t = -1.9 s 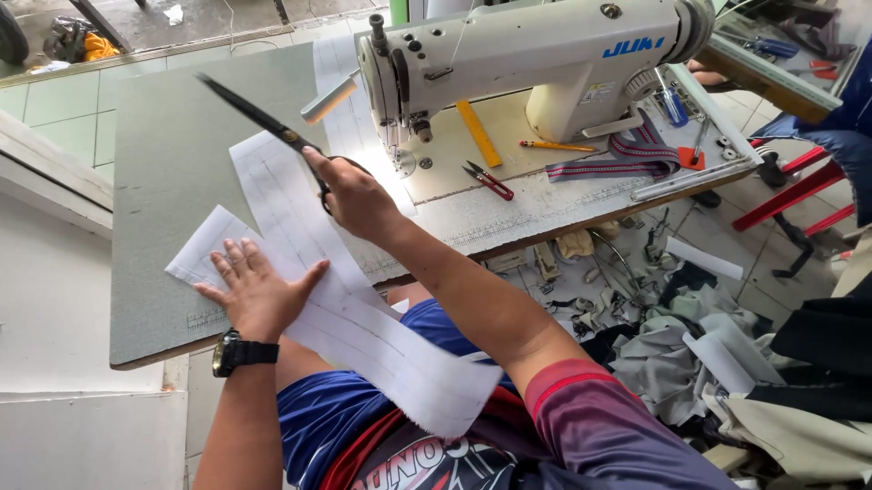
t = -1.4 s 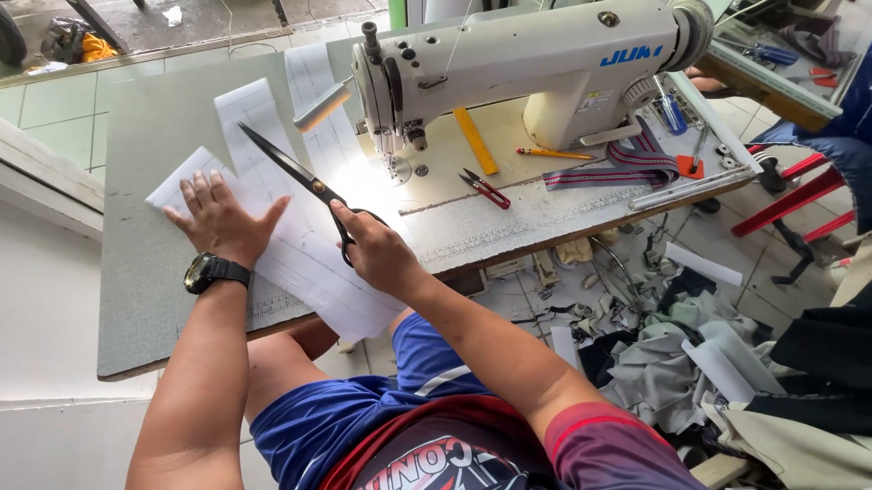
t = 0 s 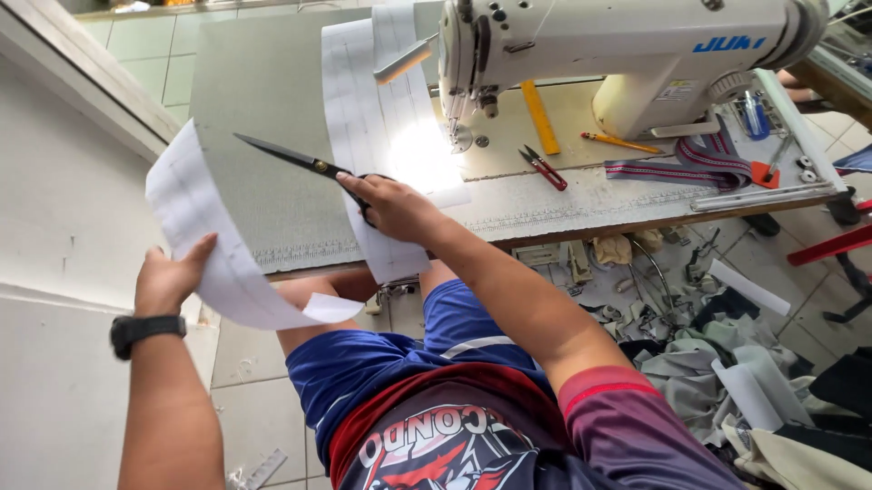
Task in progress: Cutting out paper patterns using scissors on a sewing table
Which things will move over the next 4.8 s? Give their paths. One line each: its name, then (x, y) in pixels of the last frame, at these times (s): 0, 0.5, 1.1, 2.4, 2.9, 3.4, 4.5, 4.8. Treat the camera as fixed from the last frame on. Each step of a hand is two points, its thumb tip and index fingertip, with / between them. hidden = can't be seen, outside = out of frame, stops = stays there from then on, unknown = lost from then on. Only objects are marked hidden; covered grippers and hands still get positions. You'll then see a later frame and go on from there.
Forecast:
large black scissors: (324, 169) (370, 233) (375, 268) (374, 269) (380, 237) (396, 270) (419, 272) (417, 273)
white paper pattern strip: (218, 259) (120, 355) (254, 376) (295, 236) (280, 206) (267, 149) (268, 156) (265, 156)
left hand: (215, 235)/(170, 250) (68, 349)/(90, 334) (215, 374)/(187, 342) (318, 311)/(315, 297) (279, 257)/(268, 238) (255, 189)/(230, 154) (328, 275)/(311, 230) (333, 287)/(307, 234)
right hand: (369, 214)/(339, 176) (372, 294)/(392, 238) (383, 341)/(386, 289) (396, 326)/(397, 288) (382, 299)/(394, 260) (397, 331)/(406, 302) (418, 330)/(429, 296) (422, 330)/(429, 298)

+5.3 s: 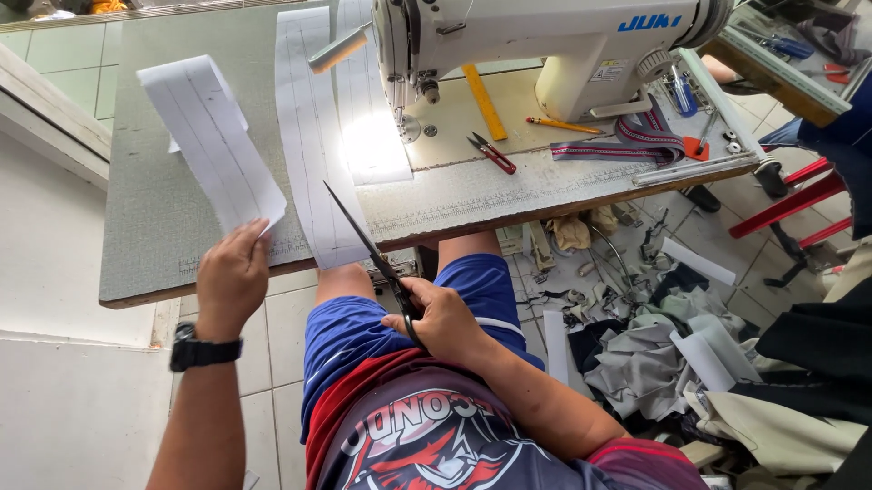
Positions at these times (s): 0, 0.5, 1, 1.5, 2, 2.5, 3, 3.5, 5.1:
large black scissors: (379, 260) (386, 255) (380, 254) (389, 259) (382, 264) (326, 232) (269, 242) (340, 176) (342, 324)
white paper pattern strip: (211, 140) (255, 109) (252, 104) (211, 125) (231, 250) (183, 287) (167, 312) (175, 306) (196, 308)
white paper pattern strip: (311, 139) (311, 139) (311, 139) (311, 139) (311, 139) (311, 139) (311, 139) (306, 117) (351, 111)
left hand: (268, 236)/(272, 219) (349, 200)/(328, 181) (284, 136)/(223, 145) (186, 116)/(169, 108) (250, 304)/(233, 290) (199, 333)/(177, 315) (193, 358)/(175, 340) (211, 363)/(193, 345) (81, 293)/(86, 259)
right hand: (386, 318)/(392, 287) (391, 317)/(398, 286) (384, 319)/(390, 286) (394, 322)/(397, 290) (374, 328)/(385, 276) (348, 286)/(350, 248) (333, 251)/(307, 226) (399, 173)/(379, 164) (386, 364)/(370, 325)

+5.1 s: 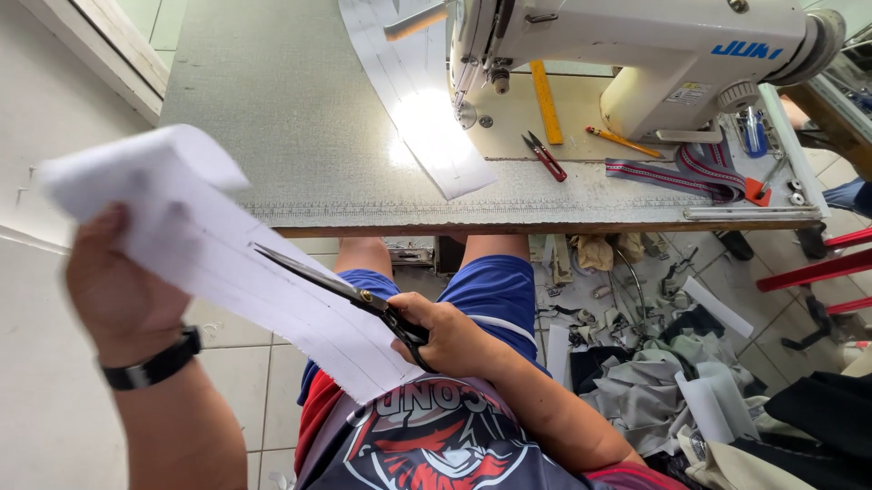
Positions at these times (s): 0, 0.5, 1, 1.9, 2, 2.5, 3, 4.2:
large black scissors: (361, 297) (388, 273) (416, 254) (401, 264) (384, 258) (393, 272) (294, 441) (364, 233)
white paper pattern strip: (225, 252) (210, 238) (262, 262) (352, 302) (341, 289) (351, 281) (341, 356) (312, 157)
right hand: (397, 345)/(388, 304) (409, 321)/(406, 278) (412, 312)/(423, 268) (389, 338)/(409, 282) (379, 342)/(398, 286) (384, 333)/(395, 295) (367, 465)/(323, 428) (393, 270)/(392, 238)

